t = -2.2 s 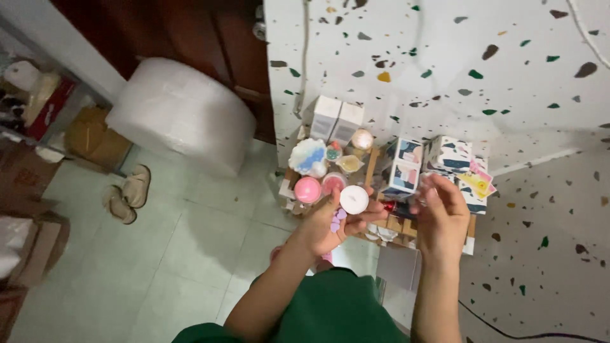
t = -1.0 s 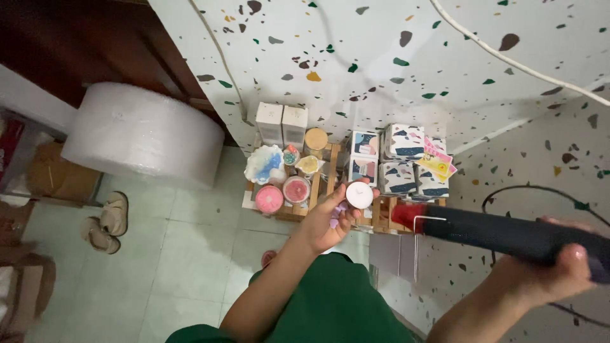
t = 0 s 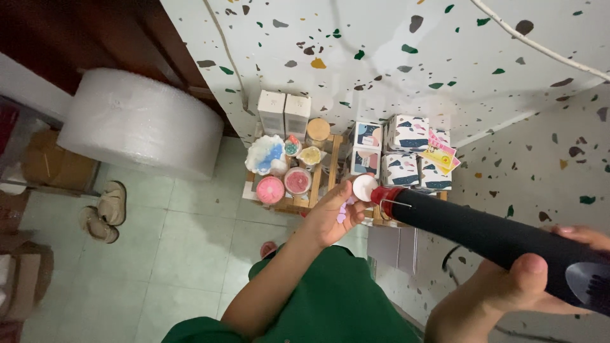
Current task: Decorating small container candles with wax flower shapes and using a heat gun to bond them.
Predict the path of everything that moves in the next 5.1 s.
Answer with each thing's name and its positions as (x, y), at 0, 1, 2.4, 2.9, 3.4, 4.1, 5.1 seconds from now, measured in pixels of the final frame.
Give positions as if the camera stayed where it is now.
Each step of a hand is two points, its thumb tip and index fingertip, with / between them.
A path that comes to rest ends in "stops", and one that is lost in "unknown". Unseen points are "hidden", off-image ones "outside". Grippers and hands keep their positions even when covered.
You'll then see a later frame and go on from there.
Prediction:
white tealight candle: (365, 188) (365, 188) (363, 198) (363, 207) (365, 210) (364, 207) (360, 206)
left hand: (346, 183)/(359, 180) (346, 185)/(359, 182) (344, 183)/(368, 197) (350, 180)/(371, 213) (353, 186)/(372, 215) (351, 182)/(372, 211) (346, 184)/(368, 208)
right hand: (547, 262)/(602, 246) (536, 230)/outside (568, 254)/(580, 231) (569, 254)/(579, 225) (567, 250)/(582, 222) (568, 251)/(586, 229) (567, 256)/(586, 230)

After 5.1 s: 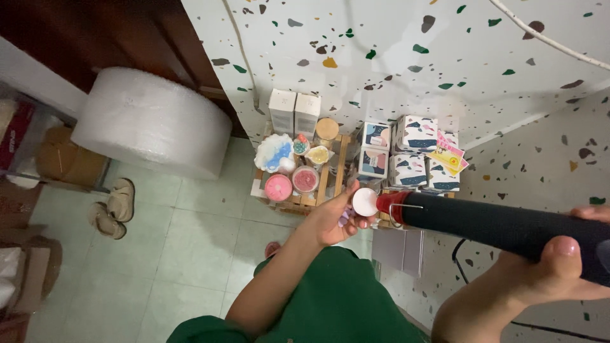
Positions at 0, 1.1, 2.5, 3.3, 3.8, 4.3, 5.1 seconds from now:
white tealight candle: (365, 202) (364, 201) (364, 198) (369, 201) (371, 201) (362, 188) (364, 175)
black heat gun with red nozzle: (498, 228) (493, 225) (494, 218) (509, 227) (520, 225) (416, 209) (400, 195)
left hand: (352, 180)/(373, 204) (351, 180)/(372, 203) (351, 181)/(372, 198) (357, 178)/(375, 198) (356, 179)/(374, 198) (348, 174)/(368, 184) (346, 166)/(376, 166)
right hand: (571, 248)/(590, 223) (571, 245)/(604, 226) (598, 237)/(568, 229) outside/(582, 244) outside/(587, 259) (433, 203)/(436, 217) (405, 195)/(409, 207)

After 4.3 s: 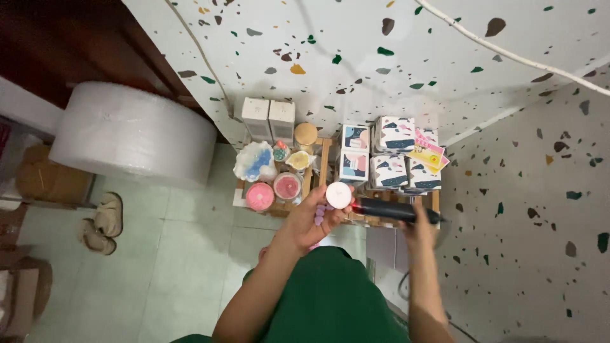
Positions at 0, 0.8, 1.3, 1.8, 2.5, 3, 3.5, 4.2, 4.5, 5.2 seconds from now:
white tealight candle: (338, 194) (339, 181) (335, 178) (329, 183) (338, 187) (344, 200) (344, 200) (350, 200) (348, 198) (338, 190)
black heat gun with red nozzle: (396, 211) (377, 198) (336, 206) stops
purple wax heart petal: hidden (336, 202) (332, 200) (329, 204) (335, 219) (348, 203) (349, 203) (351, 202) (350, 199) (343, 191)
purple wax heart petal: (318, 220) (328, 219) (325, 217) (320, 221) (326, 224) (327, 229) stops
left hand: (323, 181)/(345, 190) (319, 173)/(350, 171) (317, 172)/(345, 170) (313, 167)/(344, 167) (321, 176)/(355, 177) (325, 183)/(358, 185) (327, 185)/(358, 187) (333, 189)/(352, 196) (330, 187)/(352, 192) (320, 183)/(351, 190)
right hand: (416, 201)/(422, 215) (389, 194)/(394, 206) (392, 200)/(394, 202) (328, 207)/(327, 203) (335, 226)/(336, 218) (352, 213)/(350, 199) (351, 212)/(351, 198) (354, 201)/(355, 179) (354, 198)/(358, 176) (333, 240)/(334, 236)

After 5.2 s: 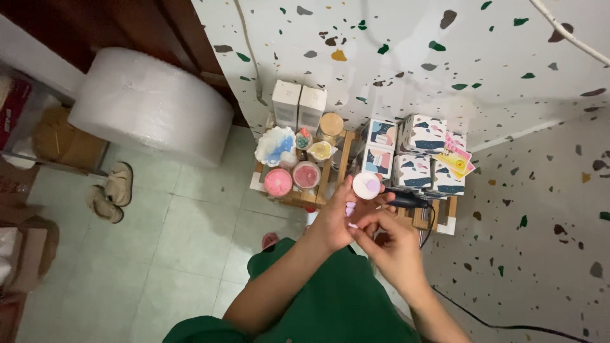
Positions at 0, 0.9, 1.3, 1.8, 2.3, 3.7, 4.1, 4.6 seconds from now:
white tealight candle: (367, 185) (373, 219) (373, 217) (373, 216) (373, 214) (362, 182) (369, 190) (376, 208)
purple wax heart petal: (372, 186) (370, 225) (371, 223) (370, 221) (370, 220) (364, 188) (371, 195) (377, 214)
purple wax heart petal: (353, 226) (380, 209) (378, 211) (378, 210) (377, 208) (361, 175) (367, 183) (376, 201)
purple wax heart petal: (349, 212) hidden hidden hidden hidden hidden (358, 232) (390, 208)
purple wax heart petal: (350, 205) hidden hidden hidden hidden (354, 202) (355, 210) (357, 218)
left hand: (349, 176)/(379, 186) (377, 186)/(382, 228) (379, 184)/(380, 221) (376, 186)/(377, 219) (376, 183)/(378, 214) (344, 162)/(374, 180) (355, 168)/(383, 187) (366, 181)/(387, 205)
right hand: (355, 234)/(358, 230) (389, 217)/(385, 209) (385, 218)/(386, 210) (382, 215)/(382, 208) (384, 212)/(381, 204) (365, 222)/(359, 224) (364, 233)/(356, 229) (398, 219)/(397, 209)

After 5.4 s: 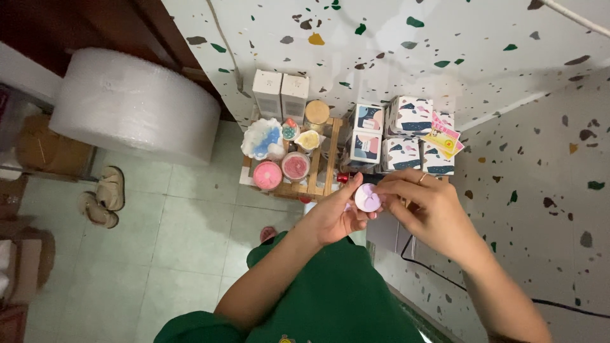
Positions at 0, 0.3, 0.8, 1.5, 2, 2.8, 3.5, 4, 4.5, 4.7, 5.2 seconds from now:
white tealight candle: (368, 197) (365, 200) (365, 200) (365, 204) (367, 195) (353, 168) (349, 170) (353, 173) (359, 174) (364, 178) (364, 180)
purple wax heart petal: (347, 206) (346, 207) (346, 207) (347, 209) (344, 204) (345, 206) (341, 202) (339, 203) (370, 199) (371, 188) (369, 186)
left hand: (358, 172)/(376, 195) (358, 173)/(375, 196) (360, 172)/(374, 197) (361, 177)/(374, 200) (359, 174)/(377, 189) (331, 158)/(365, 157) (327, 158)/(360, 154) (326, 166)/(356, 160) (344, 183)/(352, 155) (351, 183)/(358, 159) (352, 185)/(357, 161)
right hand: (386, 201)/(377, 198) (389, 202)/(379, 203) (379, 205)/(376, 189) (380, 209)/(377, 196) (415, 177)/(409, 165) (349, 208)/(344, 208) (344, 209)/(341, 199) (336, 208)/(343, 205) (367, 210)/(371, 196) (370, 192)/(373, 185) (370, 193)/(373, 181)

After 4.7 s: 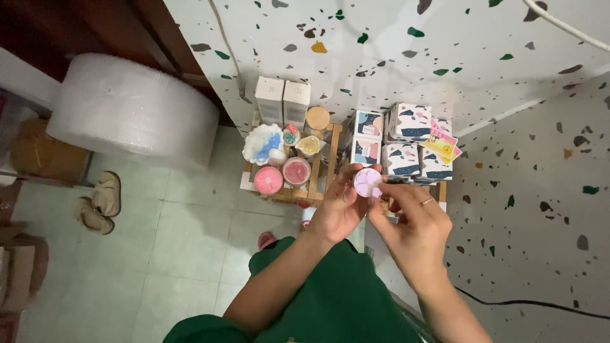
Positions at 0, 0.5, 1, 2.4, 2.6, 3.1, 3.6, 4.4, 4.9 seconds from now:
white tealight candle: (368, 182) (368, 184) (368, 190) (363, 183) (350, 181) (273, 207) outside outside outside
left hand: (355, 188)/(362, 163) (356, 190)/(361, 166) (356, 194)/(360, 169) (352, 190)/(356, 160) (331, 183)/(340, 158) (258, 214)/(258, 178) outside outside outside
right hand: (375, 196)/(379, 189) (375, 197)/(378, 185) (377, 196)/(386, 186) (355, 194)/(374, 166) (341, 193)/(355, 165) (265, 231)/(256, 199) outside outside outside

